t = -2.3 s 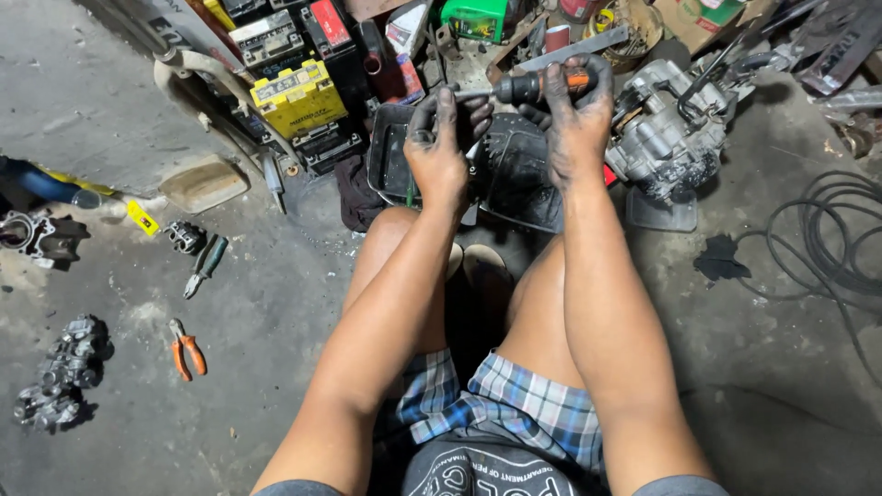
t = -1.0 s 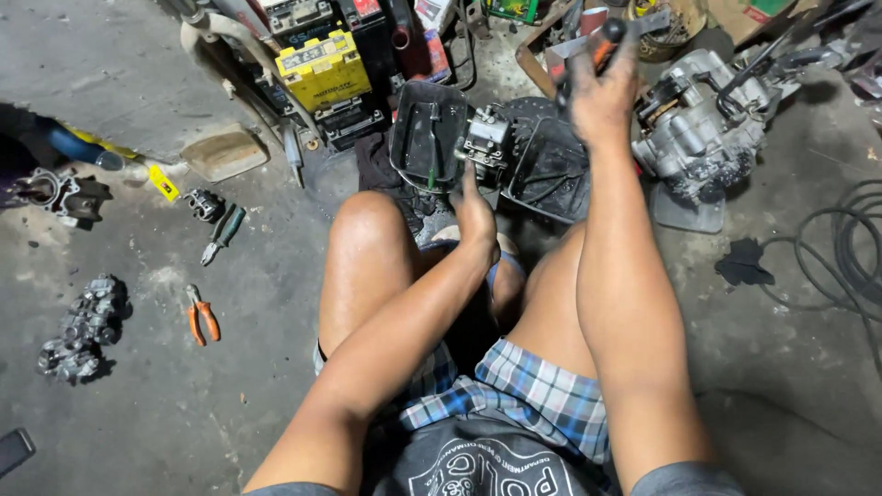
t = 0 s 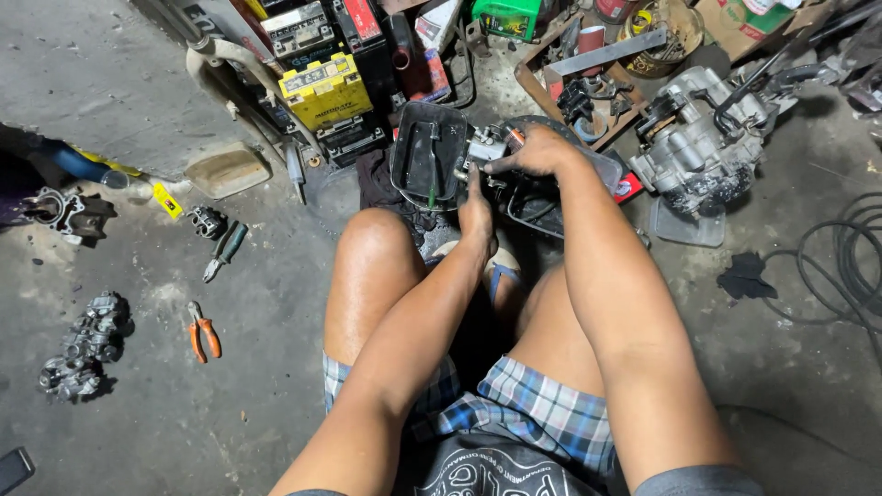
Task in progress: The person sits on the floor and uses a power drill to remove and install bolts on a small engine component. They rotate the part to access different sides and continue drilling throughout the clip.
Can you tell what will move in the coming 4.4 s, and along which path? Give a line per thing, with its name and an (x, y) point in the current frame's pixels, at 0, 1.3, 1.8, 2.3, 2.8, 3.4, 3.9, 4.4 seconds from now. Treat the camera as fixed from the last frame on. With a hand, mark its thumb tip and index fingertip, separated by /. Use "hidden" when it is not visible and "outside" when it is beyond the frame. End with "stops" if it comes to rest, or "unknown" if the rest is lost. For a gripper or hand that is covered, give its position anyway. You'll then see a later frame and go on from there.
orange and black screwdriver: (514, 139) (524, 125) (546, 116) (548, 105) (633, 66) (568, 50) (559, 58) (563, 60)
silver metal carburetor: (487, 149) (489, 146) (501, 136) (493, 125) (492, 117) (479, 108) stops
left hand: (474, 167)/(475, 188) (485, 151)/(493, 159) (507, 138)/(472, 142) (496, 120)/(462, 150) (487, 115)/(456, 150) (479, 106)/(426, 143) (479, 105)/(422, 141) (486, 109)/(432, 127)
right hand: (496, 174)/(520, 135) (495, 169)/(537, 108) (515, 164)/(542, 104) (515, 143)/(527, 76) (635, 49)/(679, 20) (558, 51)/(604, 12) (528, 68)/(591, 5) (520, 57)/(595, 25)

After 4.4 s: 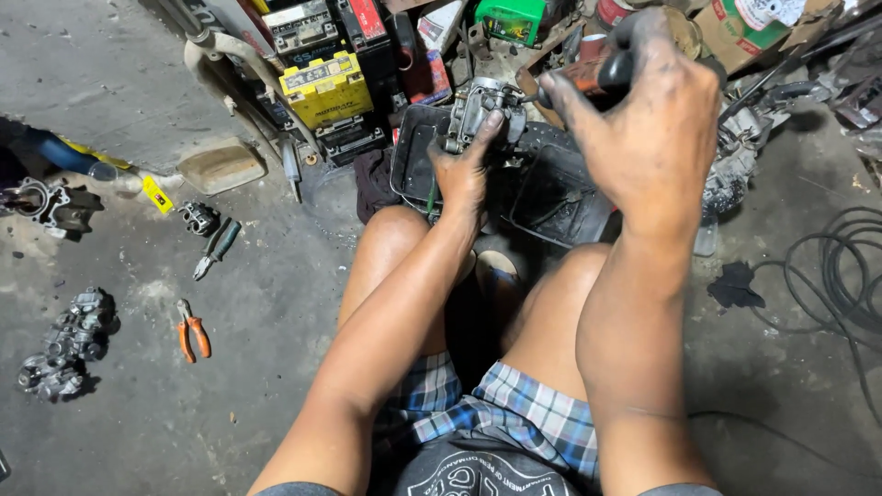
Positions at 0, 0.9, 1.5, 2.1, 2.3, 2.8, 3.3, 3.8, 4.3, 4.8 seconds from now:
orange and black screwdriver: (582, 79) (562, 121) (560, 113) (567, 118) (564, 120) stops
silver metal carburetor: (487, 117) (435, 116) stops
left hand: (496, 120)/(438, 134) (464, 130)/(392, 122) (461, 129)/(392, 120) (470, 132)/(396, 121) stops
right hand: (537, 73)/(615, 45) (564, 115)/(589, 122) (565, 119)/(598, 100) (568, 114)/(600, 107) (574, 123)/(609, 100) (583, 101)/(603, 118) (567, 115)/(594, 103) (574, 109)/(604, 99) (572, 105)/(605, 104) (568, 112)/(597, 106)

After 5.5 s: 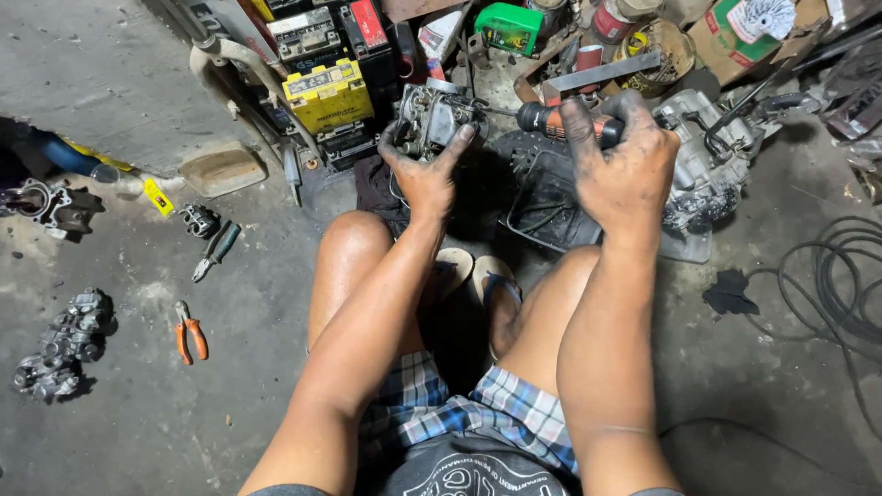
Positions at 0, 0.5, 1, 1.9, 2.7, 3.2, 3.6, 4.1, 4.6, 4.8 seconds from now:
right hand: (568, 106)/(594, 118) (569, 107)/(588, 112) (558, 143)/(592, 116) (585, 111)/(592, 120) (570, 104)/(594, 121) (553, 125)/(604, 99) (566, 111)/(594, 112) (578, 104)/(596, 115) (578, 120)/(604, 112) (573, 117)/(610, 98)

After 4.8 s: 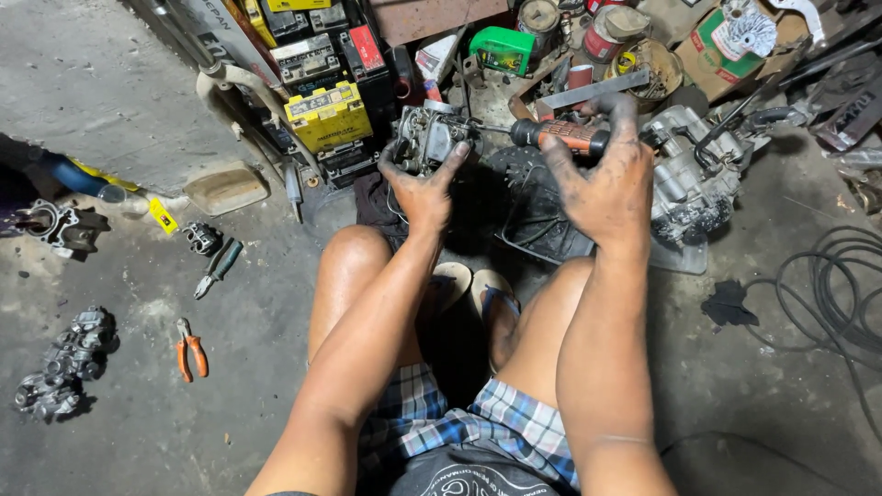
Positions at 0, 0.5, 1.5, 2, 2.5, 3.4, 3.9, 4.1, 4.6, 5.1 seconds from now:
orange and black screwdriver: (543, 135) (546, 139) (541, 140) (550, 138) (536, 164) (547, 167) (545, 169) (553, 168) (551, 172) (562, 176)
left hand: (463, 149)/(395, 142) (464, 150)/(396, 142) (461, 149)/(395, 145) (464, 152)/(394, 145) (466, 158)/(390, 145) (472, 162)/(393, 145) (472, 159)/(389, 145) (470, 161)/(391, 146) (475, 169)/(393, 146) (477, 170)/(393, 142)
right hand: (556, 133)/(591, 115) (563, 115)/(591, 145) (556, 126)/(576, 139) (562, 143)/(584, 125) (570, 161)/(566, 171) (562, 175)/(579, 162) (563, 177)/(566, 178) (574, 172)/(589, 161) (563, 179)/(583, 164) (571, 186)/(590, 171)

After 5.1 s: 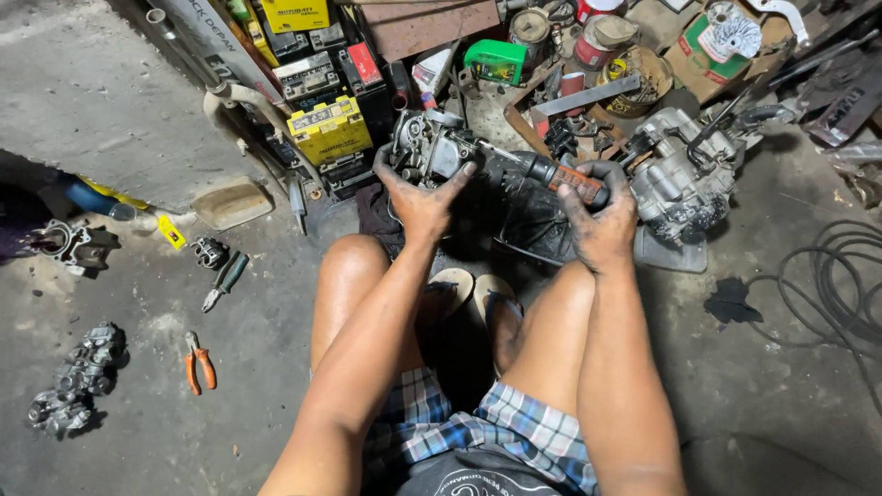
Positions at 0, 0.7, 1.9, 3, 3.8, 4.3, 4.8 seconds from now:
left hand: (472, 173)/(391, 149) (468, 165)/(384, 139) (471, 172)/(386, 116) (474, 170)/(382, 114) (469, 169)/(376, 117) (470, 168)/(381, 118) (456, 162)/(385, 125)
right hand: (563, 185)/(581, 169) (574, 176)/(583, 162) (550, 190)/(555, 173) (570, 177)/(557, 190) (565, 180)/(555, 186) (554, 189)/(557, 188) (553, 184)/(569, 170)

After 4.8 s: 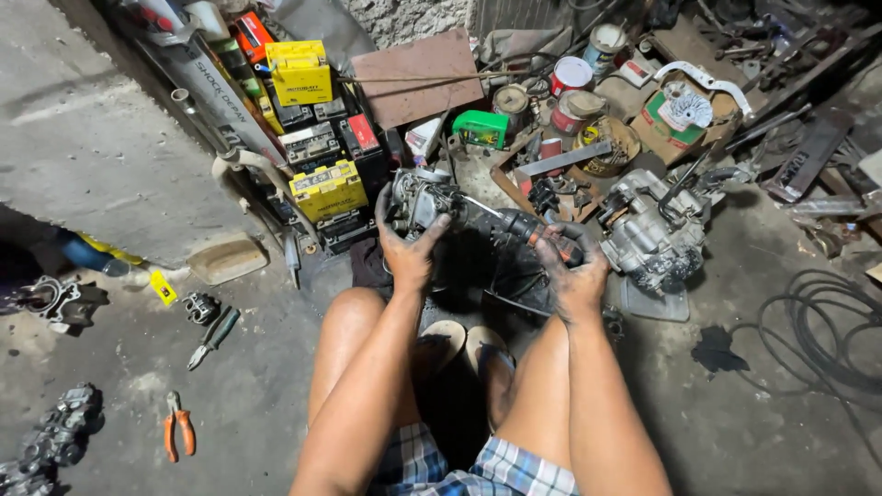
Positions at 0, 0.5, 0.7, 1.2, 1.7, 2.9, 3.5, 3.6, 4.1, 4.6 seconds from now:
orange and black screwdriver: (529, 230) (551, 223) (583, 218) (546, 221) (495, 230) (533, 223) stops
silver metal carburetor: (423, 203) (434, 204) (433, 201) (445, 200) (454, 204) (476, 210) stops
left hand: (448, 220)/(383, 187) (424, 206)/(399, 200) (410, 204)/(412, 198) (415, 196)/(431, 188) (418, 206)/(450, 193) (446, 229)/(435, 209) (439, 223)/(430, 209) (442, 220)/(431, 206) (441, 217)/(434, 210) (457, 216)/(437, 212)
right hand: (537, 240)/(551, 227) (561, 226)/(578, 215) (616, 221)/(616, 220) (519, 209)/(526, 208) (458, 238)/(476, 187) (503, 198)/(512, 200) (513, 199)/(520, 202) (513, 198)/(520, 202) (511, 202)/(519, 202) (510, 203)/(512, 197)

